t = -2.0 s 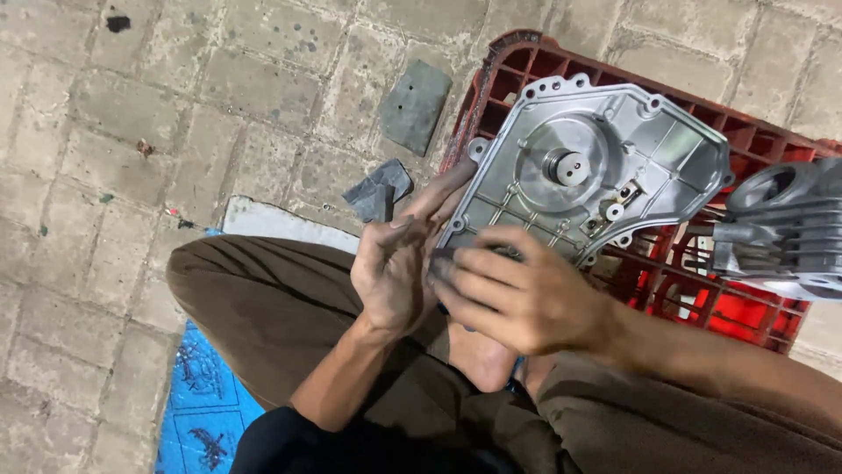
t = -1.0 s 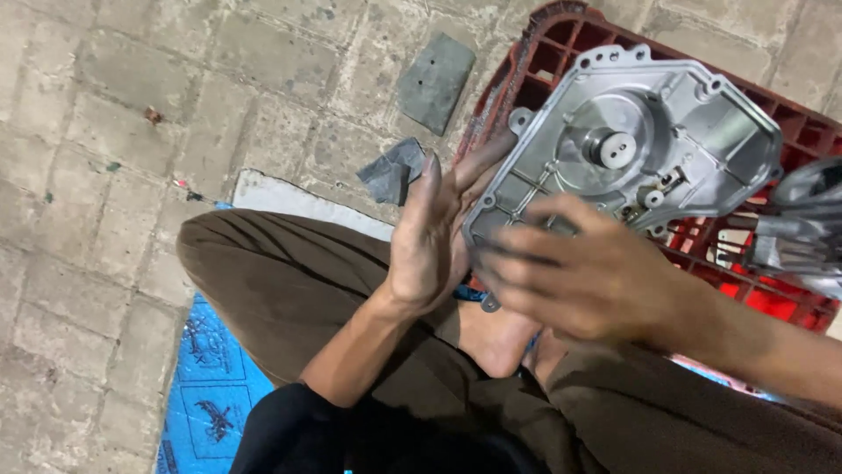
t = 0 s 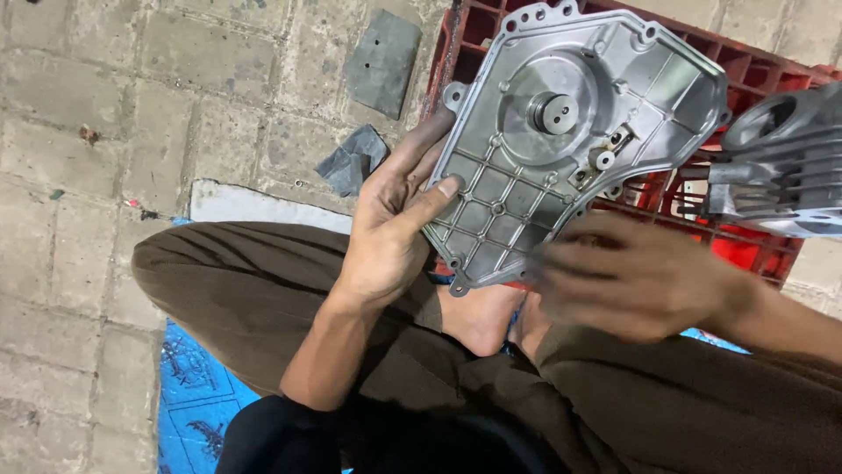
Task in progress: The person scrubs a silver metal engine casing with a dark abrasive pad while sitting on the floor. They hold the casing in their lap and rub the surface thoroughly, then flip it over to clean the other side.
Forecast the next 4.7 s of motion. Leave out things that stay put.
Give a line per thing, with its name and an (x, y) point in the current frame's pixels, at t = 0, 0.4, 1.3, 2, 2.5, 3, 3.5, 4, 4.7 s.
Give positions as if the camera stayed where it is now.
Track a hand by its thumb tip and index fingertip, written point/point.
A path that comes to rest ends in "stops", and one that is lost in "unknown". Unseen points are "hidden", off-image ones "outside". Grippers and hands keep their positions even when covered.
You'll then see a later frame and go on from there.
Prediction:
silver metal engine casing: (566, 138) (570, 144) (557, 140) (559, 141) (564, 146) (562, 143) (560, 147) (550, 152) (550, 147)
dark abrasive pad: (537, 267) (595, 215) (563, 227) (603, 188) (550, 215) (546, 218) (536, 234) (581, 115) (557, 119)
left hand: (456, 194)/(453, 119) (453, 192)/(454, 122) (446, 171)/(434, 116) (445, 176)/(433, 119) (445, 182)/(443, 121) (446, 180)/(441, 120) (441, 184)/(439, 124) (445, 185)/(445, 126) (448, 178)/(447, 121)
right hand: (562, 299)/(549, 300) (603, 245)/(591, 222) (565, 241)/(555, 240) (608, 230)/(587, 206) (549, 235)/(537, 225) (552, 250)/(538, 233) (555, 246)/(542, 238) (615, 120)/(593, 111) (585, 130)/(554, 130)

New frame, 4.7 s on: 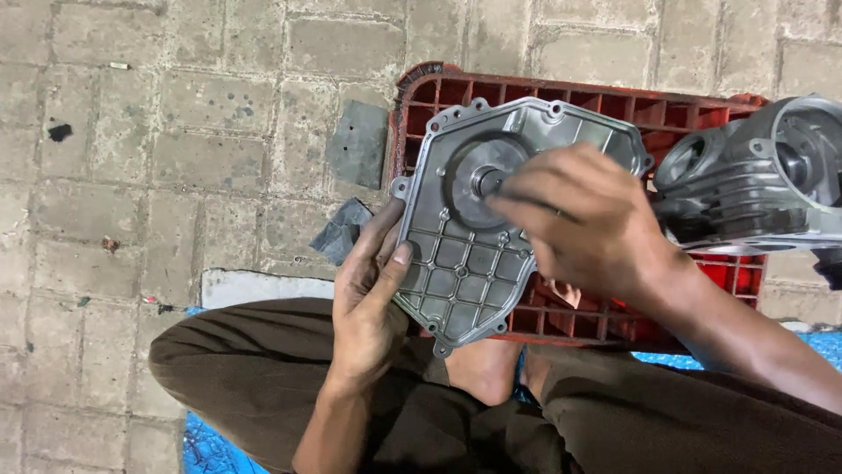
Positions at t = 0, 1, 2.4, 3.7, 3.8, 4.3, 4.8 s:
dark abrasive pad: (497, 192) (505, 179) (535, 188) (530, 187) stops
left hand: (407, 256)/(403, 203) (410, 264)/(401, 203) (454, 170)/(441, 164) (430, 156)/(426, 124) (405, 137)/(407, 116) (430, 181)/(452, 166) (426, 175)/(448, 175)
right hand: (525, 198)/(495, 202) (514, 176)/(509, 180) (546, 199)/(549, 183) stops

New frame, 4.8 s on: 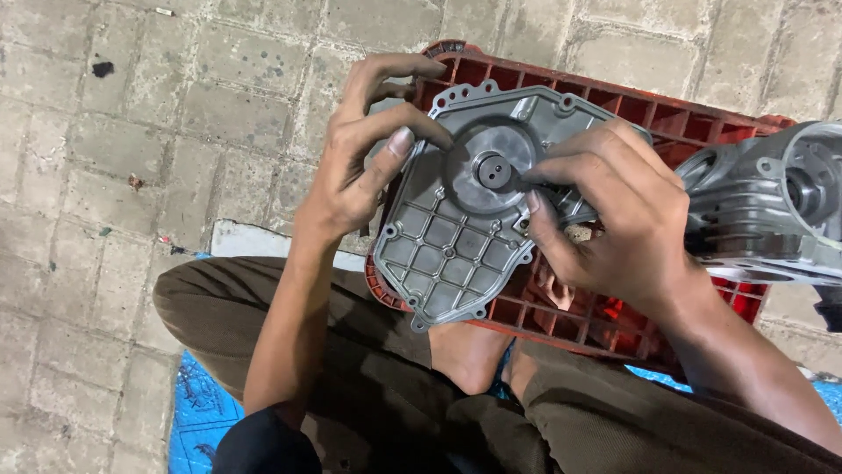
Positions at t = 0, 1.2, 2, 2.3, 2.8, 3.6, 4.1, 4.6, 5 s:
dark abrasive pad: (521, 180) (520, 184) (518, 182) (518, 182) (521, 179) (521, 181) (493, 177) (429, 115) (423, 148)
left hand: (412, 150)/(442, 156) (425, 129)/(444, 138) (424, 137)/(447, 144) (423, 132)/(433, 143) (435, 175)/(439, 158) (406, 154)/(409, 148) (415, 212)/(411, 189) (432, 225)/(408, 184) (436, 226)/(414, 183)
right hand: (535, 194)/(539, 171) (533, 193)/(536, 175) (533, 192)/(535, 172) (533, 192)/(535, 174) (534, 190)/(536, 172) (535, 191)/(537, 174) (516, 191)/(508, 154) (457, 132)/(428, 107) (458, 163)/(419, 144)

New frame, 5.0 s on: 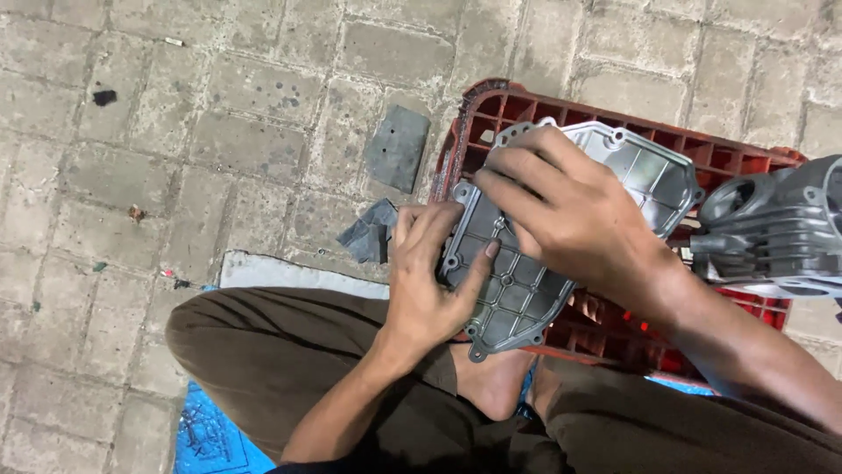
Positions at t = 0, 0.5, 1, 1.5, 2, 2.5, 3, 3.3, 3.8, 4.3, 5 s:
silver metal engine casing: (546, 234) (550, 236) (551, 236) (553, 236) (565, 228) (565, 226) (571, 226) (565, 227) (572, 226) (548, 240) (570, 231)
dark abrasive pad: (484, 178) (494, 174) (498, 173) (492, 177) (477, 218) (454, 258) (454, 261) (451, 255) (453, 253) (484, 194) (459, 241)
left hand: (490, 252)/(468, 210) (491, 251)/(468, 212) (491, 255)/(467, 216) (491, 253)/(466, 213) (489, 256)/(470, 214) (479, 276)/(467, 216) (480, 286)/(468, 218) (474, 271)/(472, 221) (486, 282)/(465, 214) (491, 259)/(471, 217) (476, 274)/(467, 221)
right hand: (515, 193)/(483, 175) (521, 186)/(488, 173) (518, 186)/(491, 170) (513, 185)/(488, 173) (519, 222)/(482, 214) (482, 262)/(476, 264) (478, 276)/(479, 279) (457, 287)/(457, 281) (462, 273)/(475, 281) (502, 180)/(486, 199) (456, 257)/(462, 264)

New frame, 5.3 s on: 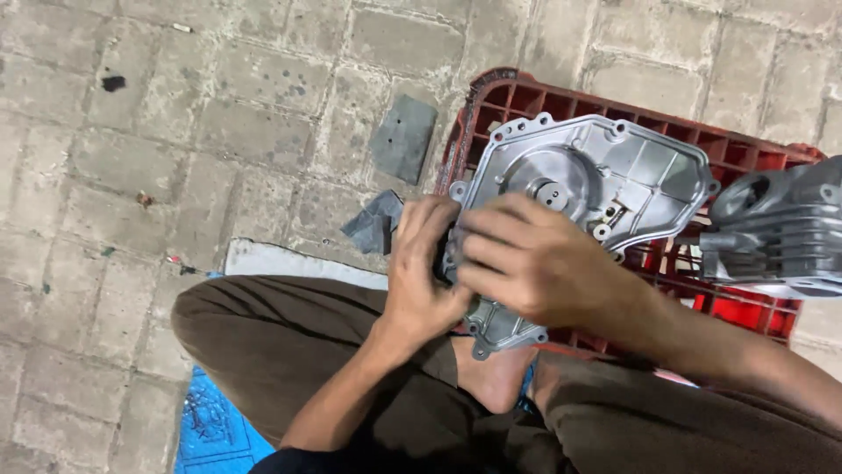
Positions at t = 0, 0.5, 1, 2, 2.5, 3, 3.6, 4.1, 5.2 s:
silver metal engine casing: (568, 217) (549, 235) (561, 224) (547, 234) (551, 234) (546, 234) (543, 240) (544, 253) (558, 235)
dark abrasive pad: (455, 245) (481, 181) (460, 217) (531, 124) (479, 166) (544, 111) (619, 83) (504, 179) (443, 216)
left hand: (475, 271)/(463, 208) (488, 249)/(464, 207) (482, 254)/(466, 206) (495, 247)/(463, 206) (490, 250)/(461, 208) (492, 249)/(464, 215) (449, 207)/(448, 211) (408, 220)/(451, 238) (418, 225)/(450, 220)
right hand: (466, 271)/(474, 264) (488, 164)/(473, 174) (464, 224)/(458, 224) (540, 134)/(535, 105) (498, 180)/(478, 157) (572, 104)/(552, 85) (631, 89)/(633, 70) (515, 180)/(506, 171) (468, 240)/(446, 240)

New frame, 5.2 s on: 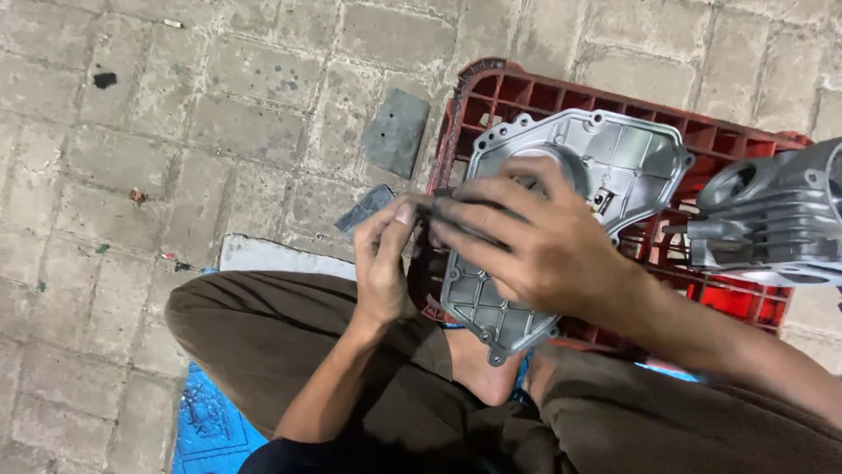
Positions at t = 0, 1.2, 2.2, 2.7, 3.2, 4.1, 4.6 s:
dark abrasive pad: (434, 205) (427, 186) (416, 189) (419, 191) (432, 189) (434, 165) (446, 176)
left hand: (408, 215)/(441, 210) (454, 164)/(462, 182) (408, 184)/(431, 172) (441, 174)/(442, 199) (450, 199)/(445, 197) (435, 170)/(441, 175) (450, 194)/(442, 194)
right hand: (459, 230)/(437, 230) (578, 133)/(604, 73) (579, 134)/(599, 79) stops

